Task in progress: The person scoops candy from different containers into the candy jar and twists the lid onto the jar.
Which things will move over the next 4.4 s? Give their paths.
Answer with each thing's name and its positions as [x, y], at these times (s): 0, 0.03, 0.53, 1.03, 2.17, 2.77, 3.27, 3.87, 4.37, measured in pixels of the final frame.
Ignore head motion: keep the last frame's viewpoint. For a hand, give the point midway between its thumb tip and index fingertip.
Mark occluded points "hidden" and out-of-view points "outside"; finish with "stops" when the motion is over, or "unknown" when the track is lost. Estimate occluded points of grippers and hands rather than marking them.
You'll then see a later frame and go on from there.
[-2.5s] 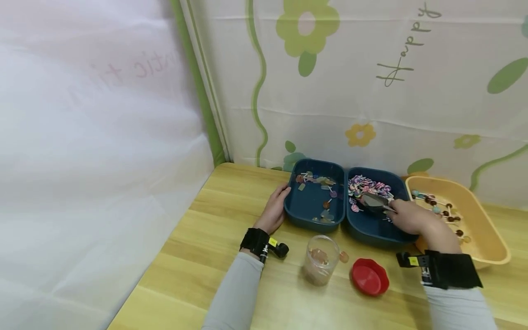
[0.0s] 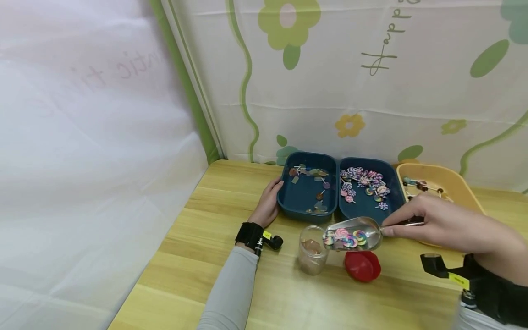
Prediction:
metal scoop: [363, 233] [363, 233] [382, 220] hidden [373, 172] [362, 230] [384, 202] [367, 184] hidden
right hand: [385, 235] [386, 235] [409, 222] unknown

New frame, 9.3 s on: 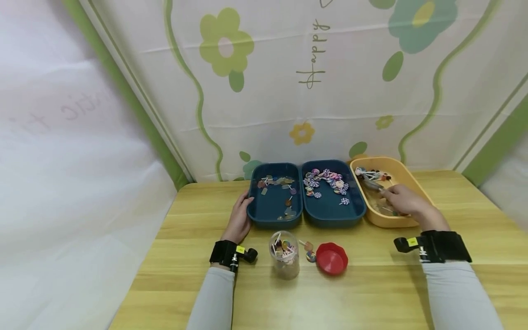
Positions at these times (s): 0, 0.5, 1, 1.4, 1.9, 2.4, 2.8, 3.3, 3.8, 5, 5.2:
metal scoop: [374, 184] [374, 173] [362, 180] [317, 232] [362, 198] [386, 180] [386, 173] [389, 160] [338, 217] [367, 238] [368, 242]
right hand: [383, 196] [391, 188] [391, 192] [348, 234] unknown

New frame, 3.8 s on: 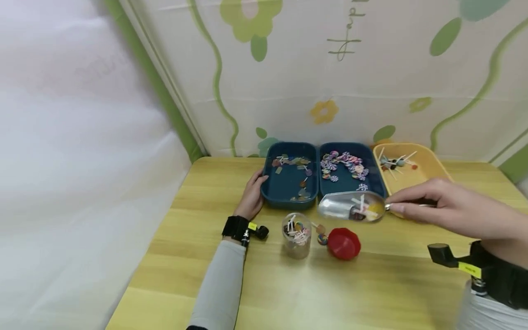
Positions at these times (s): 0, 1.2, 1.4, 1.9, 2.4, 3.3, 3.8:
metal scoop: [360, 207] [386, 231] [387, 234] [403, 243] stops
red jar lid: [343, 244] [343, 244] [343, 244] [343, 244] [349, 214] [334, 229] [333, 232]
clear candy jar: [296, 236] [296, 236] [296, 236] [296, 236] [308, 234] [327, 244] [328, 247]
left hand: [265, 171] [263, 171] [261, 172] [267, 180] [314, 232] [334, 228] [335, 229]
right hand: [393, 210] [412, 236] [410, 243] [357, 240] [340, 216] [330, 230] [329, 234]

